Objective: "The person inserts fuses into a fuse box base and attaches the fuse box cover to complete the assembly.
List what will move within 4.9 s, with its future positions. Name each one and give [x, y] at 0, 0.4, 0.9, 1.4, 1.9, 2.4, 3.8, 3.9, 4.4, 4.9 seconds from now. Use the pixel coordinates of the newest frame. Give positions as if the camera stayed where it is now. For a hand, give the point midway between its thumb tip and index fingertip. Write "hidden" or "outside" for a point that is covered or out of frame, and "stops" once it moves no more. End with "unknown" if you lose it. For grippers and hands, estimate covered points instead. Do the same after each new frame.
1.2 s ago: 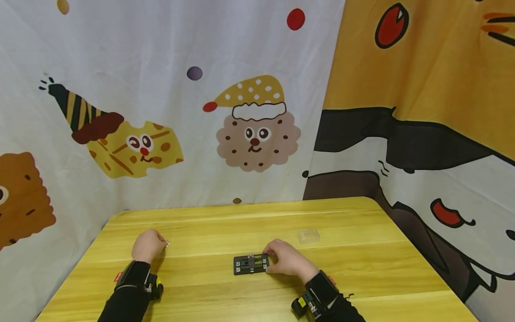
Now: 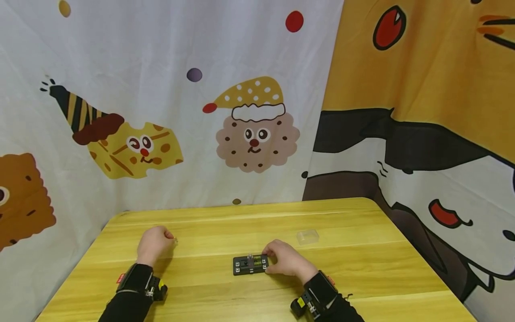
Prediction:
small yellow blade fuse: [175, 240] [189, 238] [207, 242] [223, 249] [235, 254] [241, 255] [245, 257] stops
left hand: [172, 243] [187, 240] [206, 244] [223, 251] [235, 256] [242, 258] [246, 260] stops

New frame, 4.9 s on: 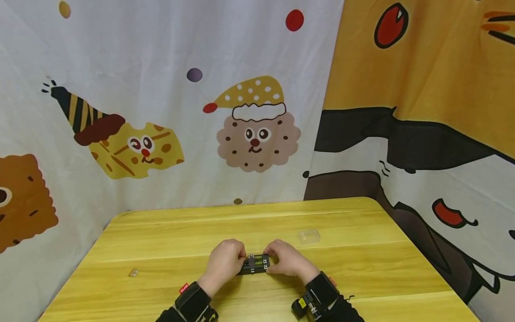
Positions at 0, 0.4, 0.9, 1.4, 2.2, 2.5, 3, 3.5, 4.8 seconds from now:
left hand: [246, 260] [246, 260] [246, 260] [245, 261] [245, 261] [244, 261] [244, 261] [245, 262] [180, 259]

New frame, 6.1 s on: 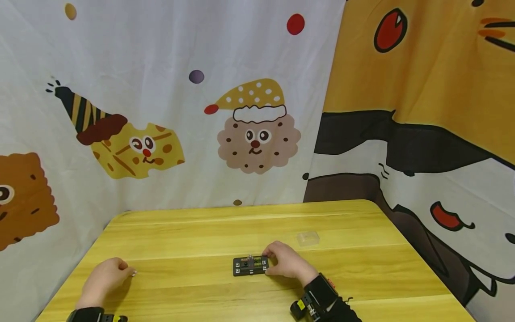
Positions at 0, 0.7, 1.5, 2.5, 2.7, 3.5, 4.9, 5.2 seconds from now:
small amber blade fuse: [133, 273] [134, 272] [136, 271] [152, 259] [160, 257] [193, 255] [239, 262] [244, 263]
left hand: [132, 276] [132, 275] [132, 276] [150, 260] [159, 256] [193, 255] [240, 264] [243, 265]

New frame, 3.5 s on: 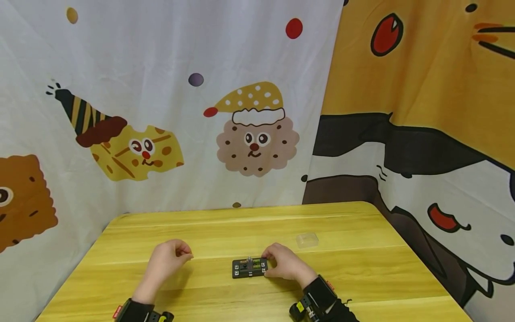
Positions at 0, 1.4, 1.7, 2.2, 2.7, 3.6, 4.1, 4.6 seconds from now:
small amber blade fuse: [192, 257] [238, 264] [243, 265] hidden hidden hidden hidden hidden
left hand: [192, 257] [239, 265] [242, 266] [246, 268] stops

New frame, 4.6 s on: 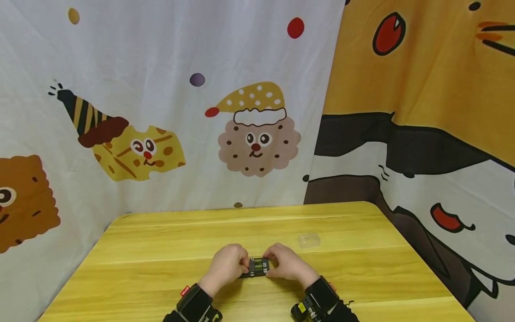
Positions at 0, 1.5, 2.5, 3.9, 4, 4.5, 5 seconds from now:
right hand: [268, 269] [267, 269] [274, 267] [313, 239] [313, 240] [314, 242] [305, 245]

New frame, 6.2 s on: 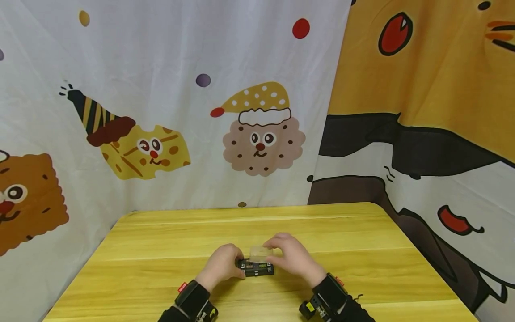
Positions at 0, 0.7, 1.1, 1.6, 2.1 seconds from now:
clear plastic fuse box cover: [262, 254] [257, 262] [256, 264] [256, 264] hidden
right hand: [266, 254] [261, 263] stops

